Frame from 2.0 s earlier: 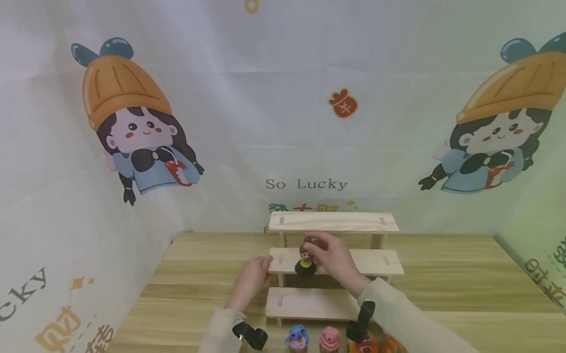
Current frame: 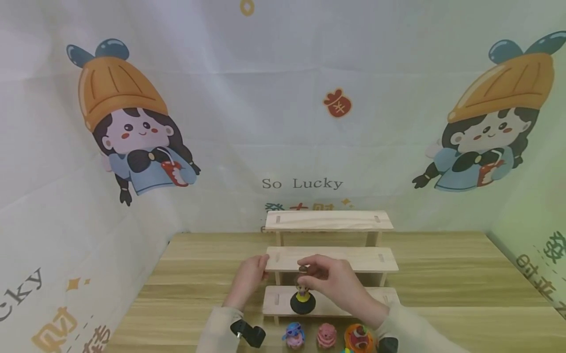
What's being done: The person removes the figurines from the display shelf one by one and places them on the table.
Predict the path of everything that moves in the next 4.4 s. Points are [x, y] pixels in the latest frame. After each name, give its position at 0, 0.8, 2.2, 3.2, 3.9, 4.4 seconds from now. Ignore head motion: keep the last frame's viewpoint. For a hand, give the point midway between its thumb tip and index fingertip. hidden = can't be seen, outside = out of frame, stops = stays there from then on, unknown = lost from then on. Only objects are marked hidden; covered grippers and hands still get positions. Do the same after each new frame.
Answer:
girl figurine in yellow on a black base: [302, 293] [304, 330] hidden hidden hidden hidden
right hand: [290, 266] [293, 300] [290, 342] [287, 345] [300, 343] [333, 329]

